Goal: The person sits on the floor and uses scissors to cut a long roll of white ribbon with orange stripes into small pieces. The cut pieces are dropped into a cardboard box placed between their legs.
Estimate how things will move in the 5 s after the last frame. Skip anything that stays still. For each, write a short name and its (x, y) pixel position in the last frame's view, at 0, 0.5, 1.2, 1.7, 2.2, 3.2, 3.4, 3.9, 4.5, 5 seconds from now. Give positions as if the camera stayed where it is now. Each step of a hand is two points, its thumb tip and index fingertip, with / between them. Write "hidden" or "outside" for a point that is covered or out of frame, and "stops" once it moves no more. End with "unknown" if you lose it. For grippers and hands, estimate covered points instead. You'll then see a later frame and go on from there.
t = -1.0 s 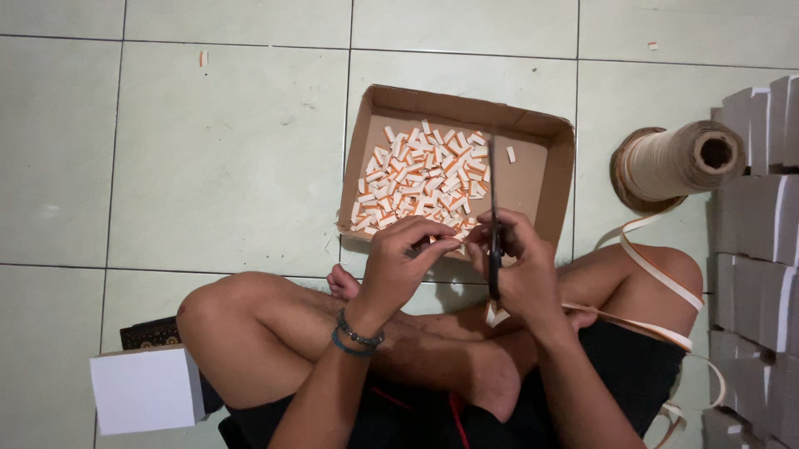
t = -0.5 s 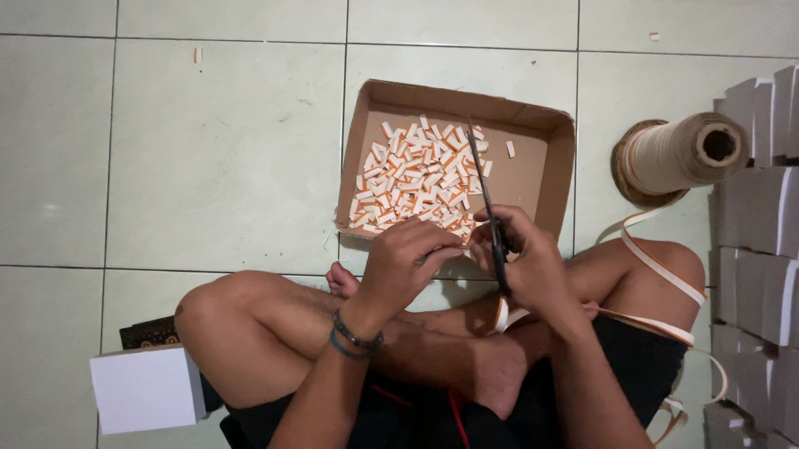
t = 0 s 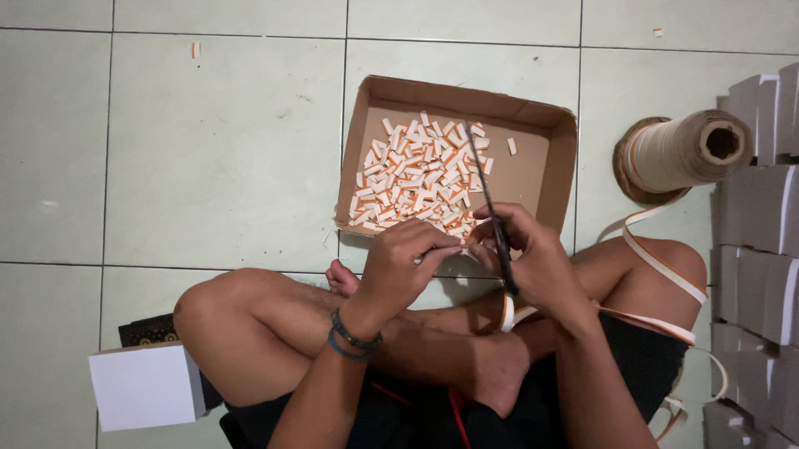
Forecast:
black-handled scissors: (493, 216) (520, 210) (502, 215) (506, 214) (518, 214) (496, 222) (496, 219) (454, 283) (447, 253) (450, 252)
long white ribbon with orange stripe: (604, 311) (604, 309) (607, 310) (599, 302) (601, 304) (596, 301) (591, 299) (524, 260) (531, 269) (530, 268)
left hand: (460, 245)/(460, 247) (463, 246)/(464, 228) (459, 245)/(466, 244) (457, 247)/(467, 243) (456, 250)/(464, 239) (458, 257)/(465, 252) (450, 251)/(457, 246) (402, 200)/(401, 197) (431, 220)/(432, 211) (429, 220)/(430, 211)
right hand: (471, 253)/(474, 215) (475, 252)/(493, 214) (470, 266)/(479, 224) (470, 264)/(479, 220) (474, 259)/(487, 217) (467, 266)/(475, 228) (472, 256)/(484, 213) (462, 322)/(440, 310) (434, 288)/(427, 264) (440, 286)/(427, 260)

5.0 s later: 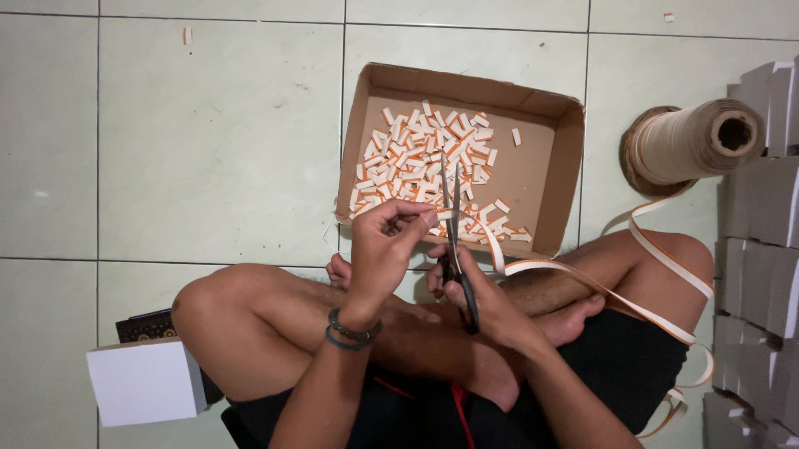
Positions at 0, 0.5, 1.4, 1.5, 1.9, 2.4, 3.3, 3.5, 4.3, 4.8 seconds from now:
black-handled scissors: (453, 247) (452, 247) (455, 246) (455, 246) (454, 244) (498, 255) (576, 276) (577, 274) (548, 250) (550, 241)
long white ribbon with orange stripe: (537, 264) (538, 266) (539, 266) (539, 267) (537, 271) (572, 283) (646, 337) (646, 338) (636, 305) (635, 300)
left hand: (432, 215)/(433, 206) (437, 219)/(437, 210) (441, 223)/(444, 214) (443, 220)/(444, 210) (441, 222)/(443, 213) (426, 214)/(413, 174) (446, 289)/(459, 280) (437, 287)/(449, 277) (462, 294)/(473, 285) (487, 293)/(494, 286)
right hand: (443, 282)/(430, 255) (439, 283)/(429, 255) (448, 280)/(431, 253) (447, 281)/(432, 254) (444, 282)/(432, 258) (485, 292)/(475, 261) (547, 299)/(548, 258) (546, 298)/(548, 258) (513, 288)/(526, 252) (505, 289)/(513, 264)

